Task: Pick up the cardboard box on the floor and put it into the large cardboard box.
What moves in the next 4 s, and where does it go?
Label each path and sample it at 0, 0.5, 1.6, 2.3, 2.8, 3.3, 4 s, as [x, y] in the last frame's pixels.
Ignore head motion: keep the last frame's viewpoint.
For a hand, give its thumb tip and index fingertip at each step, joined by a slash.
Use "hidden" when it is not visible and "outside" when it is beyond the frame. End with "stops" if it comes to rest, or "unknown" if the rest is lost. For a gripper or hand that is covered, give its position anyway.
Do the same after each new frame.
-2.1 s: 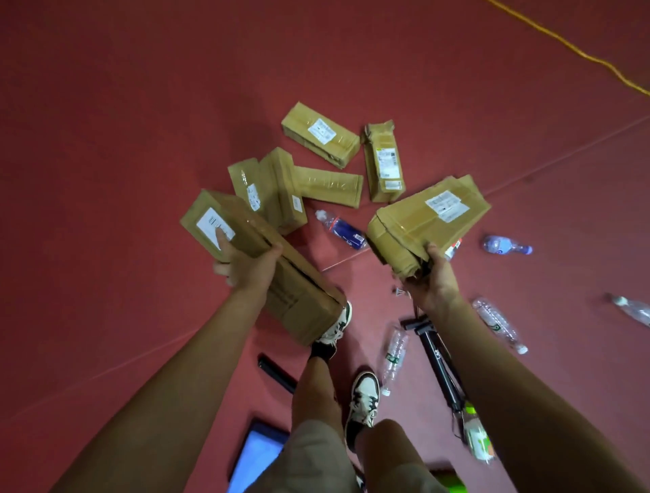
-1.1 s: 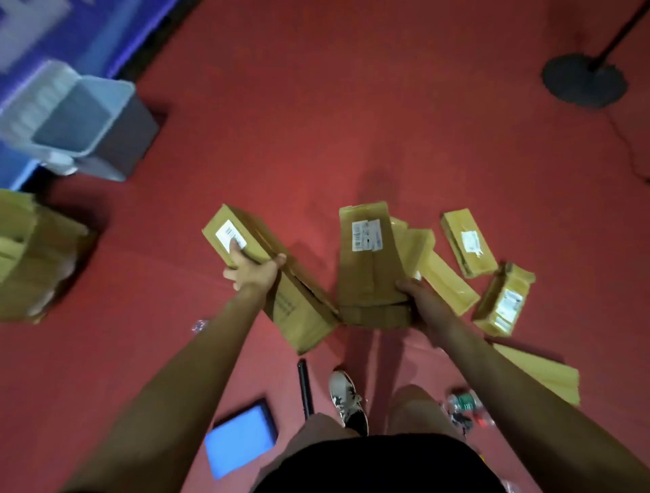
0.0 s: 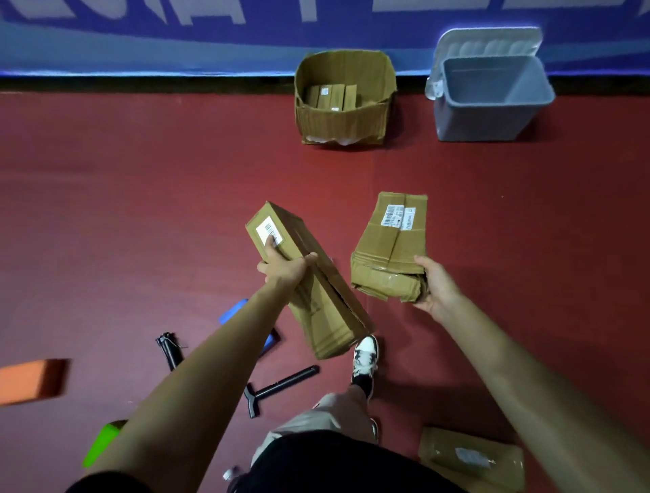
long cardboard box with small barcode label: [309, 283] [316, 172] [318, 10] [336, 29] [356, 71] [362, 89] [362, 102]
creased cardboard box with shipping label: [391, 247] [385, 157] [376, 34] [380, 39] [377, 72] [376, 98] [377, 112]
left hand: [315, 253]/[272, 237] [317, 146]/[281, 140] [329, 5]/outside [344, 30]/[325, 26] [365, 72]/[349, 67] [371, 90]/[355, 83] [369, 103]/[358, 95]
right hand: [412, 259]/[404, 260] [403, 156]/[414, 156] [383, 21]/[394, 31] [382, 34]/[393, 33] [373, 75]/[384, 70] [375, 102]/[384, 99] [378, 106]/[380, 110]

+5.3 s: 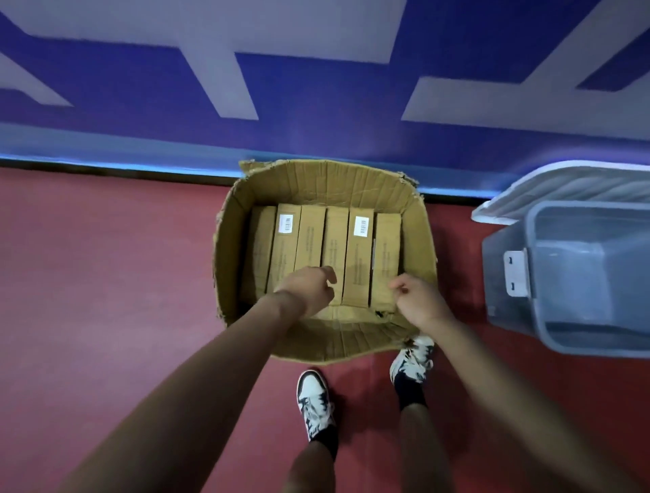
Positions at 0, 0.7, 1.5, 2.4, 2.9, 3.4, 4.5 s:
left hand: [329, 286]/[334, 277] [358, 414]/[360, 397] outside unknown
right hand: [396, 290]/[385, 285] [472, 458]/[459, 451] unknown

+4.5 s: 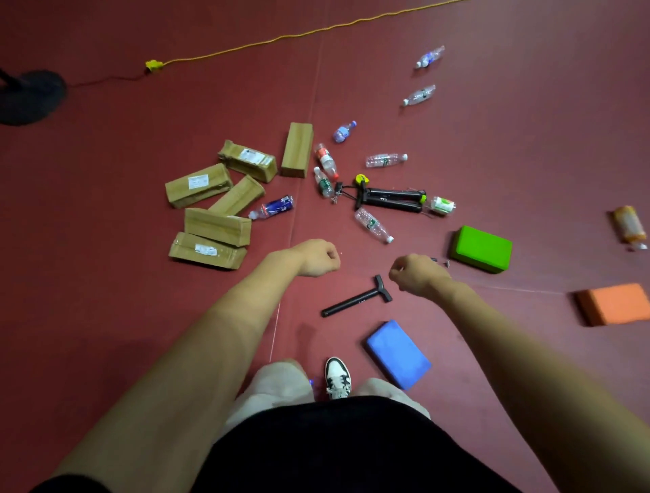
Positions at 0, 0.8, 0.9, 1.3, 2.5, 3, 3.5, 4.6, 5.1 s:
torn cardboard box with large label and black characters: [249, 161] [249, 161] [249, 161] [249, 161] [246, 157] [249, 127] [237, 100] [225, 91] [229, 137]
neat taped cardboard box with barcode label: [298, 149] [298, 149] [298, 149] [298, 149] [299, 143] [294, 123] [282, 111] [265, 109] [239, 195]
left hand: [334, 263]/[338, 267] [215, 96]/[223, 105] [217, 92]/[224, 99] [246, 96]/[246, 95] [268, 156]/[248, 154] [262, 122]/[246, 123] [235, 86]/[230, 94] [221, 74]/[226, 78] [227, 124]/[254, 129]
right hand: [392, 271]/[391, 277] [289, 118]/[287, 126] [288, 110]/[285, 113] [293, 106]/[298, 113] [287, 151]/[308, 145] [283, 118]/[307, 125] [279, 101]/[291, 116] [262, 93]/[278, 120] [242, 184]/[248, 204]

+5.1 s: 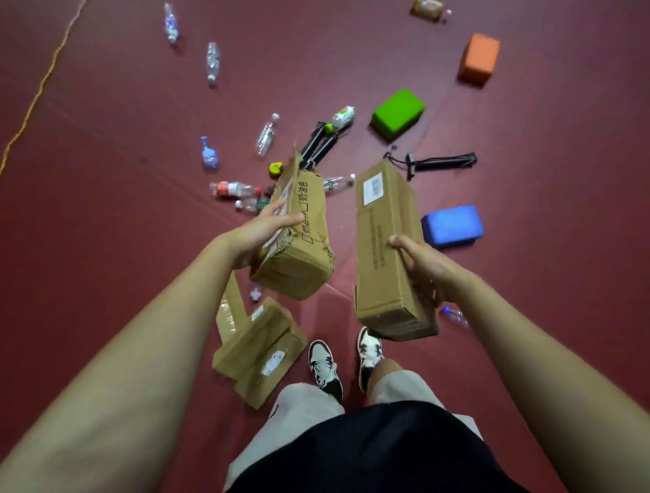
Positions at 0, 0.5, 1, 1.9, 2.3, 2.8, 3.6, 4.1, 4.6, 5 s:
torn cardboard box with large label and black characters: [296, 232] [509, 260] outside outside outside outside outside outside outside outside
neat taped cardboard box with barcode label: [392, 251] [598, 339] outside outside outside outside outside outside outside outside
left hand: [309, 217]/[291, 201] [552, 256]/[517, 226] outside outside outside outside outside outside outside outside
right hand: [391, 238]/[395, 249] [604, 318]/[580, 329] outside outside outside outside outside outside outside outside

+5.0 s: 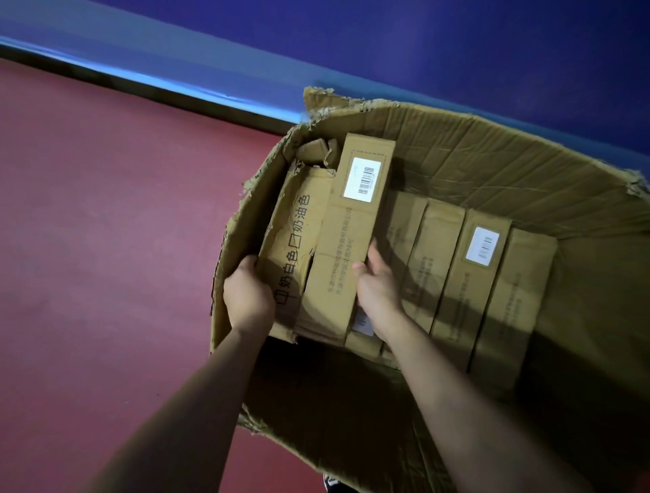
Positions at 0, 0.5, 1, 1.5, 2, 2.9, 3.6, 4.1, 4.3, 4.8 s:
torn cardboard box with large label and black characters: [295, 244] [300, 248] [308, 225] [308, 225] [308, 225] [308, 225] [308, 225] hidden hidden hidden
neat taped cardboard box with barcode label: [347, 239] [353, 244] [358, 230] [358, 230] [358, 230] [358, 230] [358, 230] hidden hidden hidden
left hand: [245, 287]/[251, 254] [280, 291]/[284, 262] [347, 340]/[353, 313] unknown
right hand: [359, 260]/[371, 234] [367, 278]/[378, 268] [447, 371]/[443, 365] unknown

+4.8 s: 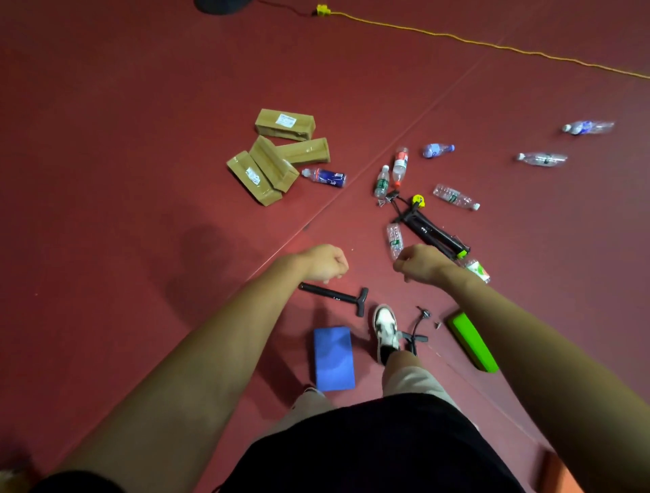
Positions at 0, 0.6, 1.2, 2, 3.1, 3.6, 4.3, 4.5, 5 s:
cardboard box with ripped white label: [253, 178] [253, 178] [253, 178] [252, 181] [246, 191] [247, 162] [227, 108] [205, 109] [149, 208]
plain cardboard box with clear tape: [304, 151] [304, 151] [304, 151] [304, 150] [319, 145] [311, 132] [287, 61] [269, 60] [205, 127]
left hand: [339, 268]/[345, 273] [343, 128]/[348, 129] [259, 106]/[263, 107] [260, 185]/[249, 191] [253, 200]/[252, 202] [245, 172]/[247, 171] [228, 115]/[228, 121] [211, 121]/[214, 123] [163, 224]/[166, 235]
right hand: [397, 262]/[397, 272] [394, 120]/[398, 133] [311, 92]/[314, 101] [312, 157]/[318, 142] [311, 162]/[313, 138] [299, 138]/[313, 124] [272, 56]/[286, 43] [252, 52]/[265, 43] [183, 119]/[194, 107]

